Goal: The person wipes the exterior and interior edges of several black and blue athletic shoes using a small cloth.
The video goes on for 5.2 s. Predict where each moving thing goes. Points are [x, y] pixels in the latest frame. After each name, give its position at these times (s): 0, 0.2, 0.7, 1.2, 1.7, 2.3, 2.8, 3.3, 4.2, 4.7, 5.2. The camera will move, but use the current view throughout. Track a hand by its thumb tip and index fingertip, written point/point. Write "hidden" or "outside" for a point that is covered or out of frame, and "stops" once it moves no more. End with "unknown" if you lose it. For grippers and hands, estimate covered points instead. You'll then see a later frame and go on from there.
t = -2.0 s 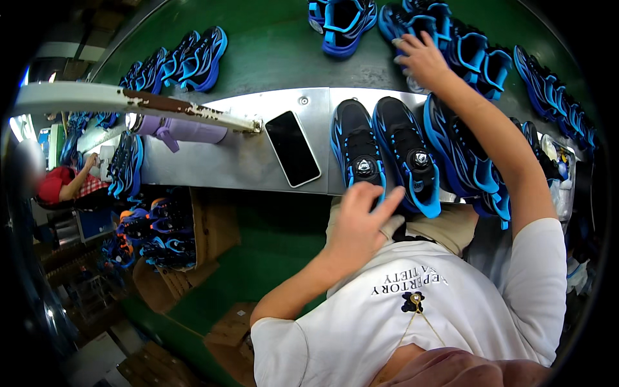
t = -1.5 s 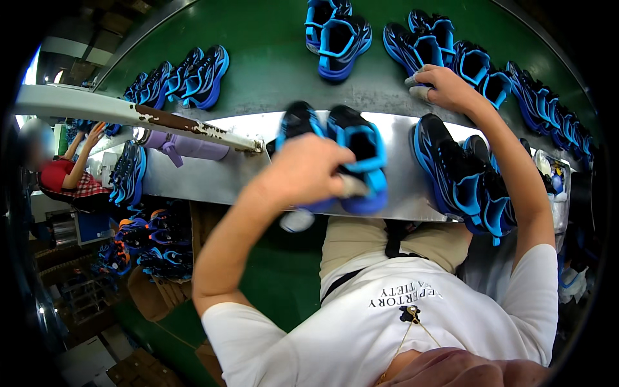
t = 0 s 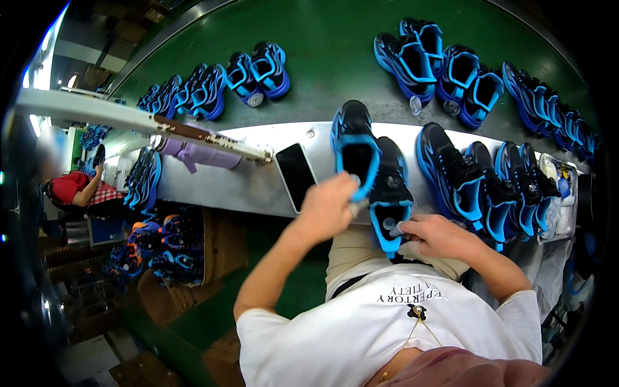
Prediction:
black and blue shoe: [355, 150] [348, 179] [355, 177] [362, 172] [360, 178] [363, 182] [364, 184] [370, 189] stops
black and blue shoe: [390, 193] [390, 203] [395, 201] [401, 189] [399, 201] [406, 204] [407, 205] [408, 206] [405, 199] stops
left hand: [361, 203]/[356, 190] [351, 242]/[357, 228] [363, 184]/[368, 161] [380, 196]/[383, 183] [386, 189]/[388, 182] [388, 187]/[387, 170] [391, 198]/[391, 177] [400, 226]/[401, 220] [410, 233]/[418, 225] stops
right hand: [407, 251]/[402, 232] [419, 226]/[420, 202] [409, 207]/[399, 181] [404, 220]/[395, 209] [415, 207]/[406, 195] [417, 215]/[416, 197] [416, 221]/[414, 202] [417, 228]/[413, 207] [416, 228]/[415, 207] [412, 224]/[414, 205] [410, 225]/[408, 209]

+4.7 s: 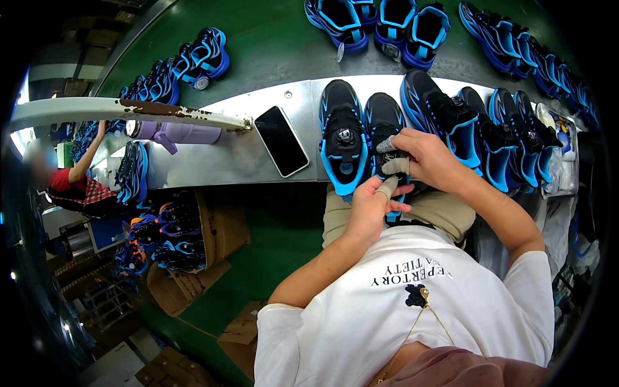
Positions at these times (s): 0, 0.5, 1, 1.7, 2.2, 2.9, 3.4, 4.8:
black and blue shoe: [342, 137] [342, 137] [342, 137] [342, 137] [346, 143] [349, 143] [349, 145] [356, 141]
left hand: [393, 179]/[402, 173] [389, 177]/[399, 171] [402, 175]/[410, 170] [391, 185]/[393, 173] [362, 146]/[361, 134] [356, 146]/[356, 124] [359, 149]/[357, 127] [361, 170]/[374, 171]
right hand: [392, 168]/[392, 148] [390, 169]/[388, 153] [401, 165]/[399, 146] [390, 155]/[390, 135] [323, 104]/[323, 86] [320, 106]/[319, 89] [319, 105]/[318, 90] [330, 92]/[328, 83]

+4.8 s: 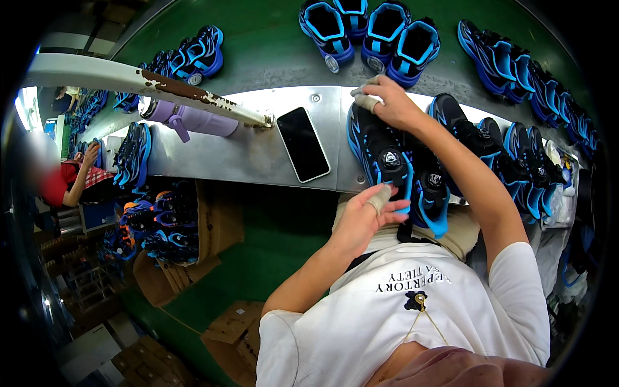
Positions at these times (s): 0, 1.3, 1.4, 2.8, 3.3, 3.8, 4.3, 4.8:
black and blue shoe: [428, 181] [428, 181] [428, 181] [428, 181] [428, 181] [451, 170] [438, 163] [432, 171]
black and blue shoe: [385, 34] [385, 34] [385, 34] [385, 34] [385, 34] [362, 26] [479, 50] [464, 44]
black and blue shoe: [414, 51] [414, 51] [414, 51] [414, 51] [414, 51] [401, 35] [505, 54] [500, 57]
left hand: [386, 185]/[395, 187] [392, 174]/[401, 169] [393, 173]/[401, 168] [394, 178]/[402, 173] [397, 191]/[404, 186] [424, 230]/[443, 206] [422, 222]/[447, 197] [429, 211]/[426, 201]
right hand: [359, 101]/[357, 92] [397, 170]/[385, 154] [395, 169]/[387, 150] [404, 166]/[388, 148] [399, 168]/[379, 141] [349, 71]/[364, 57] [490, 74]/[496, 62] [493, 112]/[498, 113]

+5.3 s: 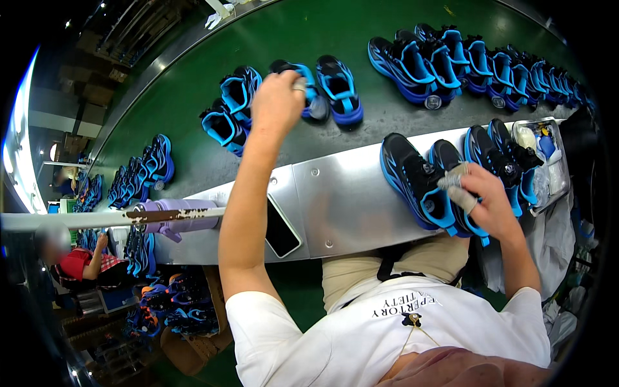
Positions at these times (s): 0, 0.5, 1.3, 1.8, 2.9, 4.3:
black smartphone: [280, 230] [280, 230] [280, 230] [261, 227] [200, 251] [200, 251]
black and blue shoe: [300, 87] [273, 96] stops
black and blue shoe: [224, 130] [225, 135] [315, 210] [330, 206] [260, 216] [259, 238]
black and blue shoe: [241, 94] [240, 99] [364, 183] [364, 183] [281, 192] [295, 207]
black and blue shoe: [416, 182] [416, 182] [426, 180] [421, 184] [336, 204] [387, 205]
black and blue shoe: [455, 179] [455, 179] [455, 183] [454, 198] [371, 201] [428, 224]
left hand: [301, 85]/[293, 81] [250, 115]/[237, 111] [334, 241]/[324, 223] [279, 229]/[244, 224] [311, 235]/[298, 223] [389, 226]/[406, 207]
right hand: [453, 194]/[448, 184] [454, 244]/[456, 210] [445, 220]/[453, 204] [432, 223]/[440, 209] [372, 242]/[367, 230] [433, 227]/[423, 214]

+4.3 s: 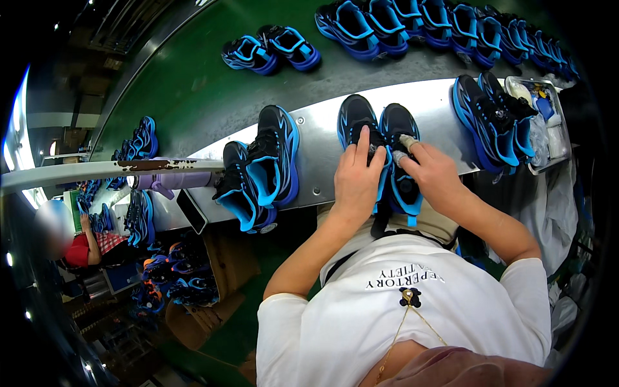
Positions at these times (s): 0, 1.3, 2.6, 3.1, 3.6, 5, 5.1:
black and blue shoe: [361, 145] [364, 145] [370, 144] [370, 144] [370, 144] [369, 158] [370, 158]
left hand: [367, 170]/[382, 148] [373, 164]/[380, 157] [395, 184]/[399, 177] [414, 190]/[421, 189] [412, 193]/[420, 187] [375, 166]/[377, 142] [377, 170]/[379, 149]
right hand: [415, 171]/[402, 157] [408, 177]/[407, 162] [418, 183]/[417, 163] [418, 179]/[418, 159] [416, 181]/[416, 162] [339, 121]/[338, 111] [340, 121]/[339, 111]

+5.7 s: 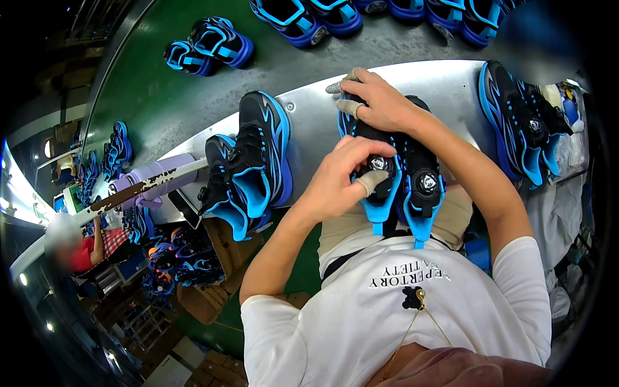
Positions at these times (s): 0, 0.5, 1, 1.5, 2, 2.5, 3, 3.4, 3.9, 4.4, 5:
black and blue shoe: [287, 17] [287, 17] [287, 17] [287, 17] [287, 17] [287, 17] [287, 17] [287, 17] [179, 62] [355, 36] [372, 179]
black and blue shoe: [335, 13] [335, 13] [335, 13] [335, 13] [335, 13] [335, 13] [335, 13] [335, 13] [216, 53] outside [427, 179]
black and blue shoe: [373, 162] [373, 160] [372, 157] [369, 152] [367, 156] [370, 154] [371, 152] [357, 136] [362, 132] [187, 63] [213, 70]
black and blue shoe: [422, 172] [422, 172] [422, 172] [422, 172] [422, 172] [422, 172] [421, 167] [412, 150] [417, 155] [251, 49] [264, 49]
left hand: [387, 183]/[386, 151] [391, 181]/[386, 151] [364, 186]/[368, 171] [368, 186]/[382, 183] [370, 183]/[385, 180] [379, 202]/[386, 187] [404, 239]/[420, 211] [397, 207]/[404, 191] [398, 207]/[405, 189] [248, 65]/[241, 44] [375, 158]/[368, 126]
right hand: [342, 105]/[339, 89] [344, 107]/[341, 91] [359, 103]/[354, 91] [388, 179]/[382, 152] [384, 176]/[381, 149] [408, 139]/[404, 122] [436, 174]/[432, 151] [291, 39]/[292, 10] [212, 55]/[228, 41] [462, 53]/[451, 33] [437, 192]/[437, 165]

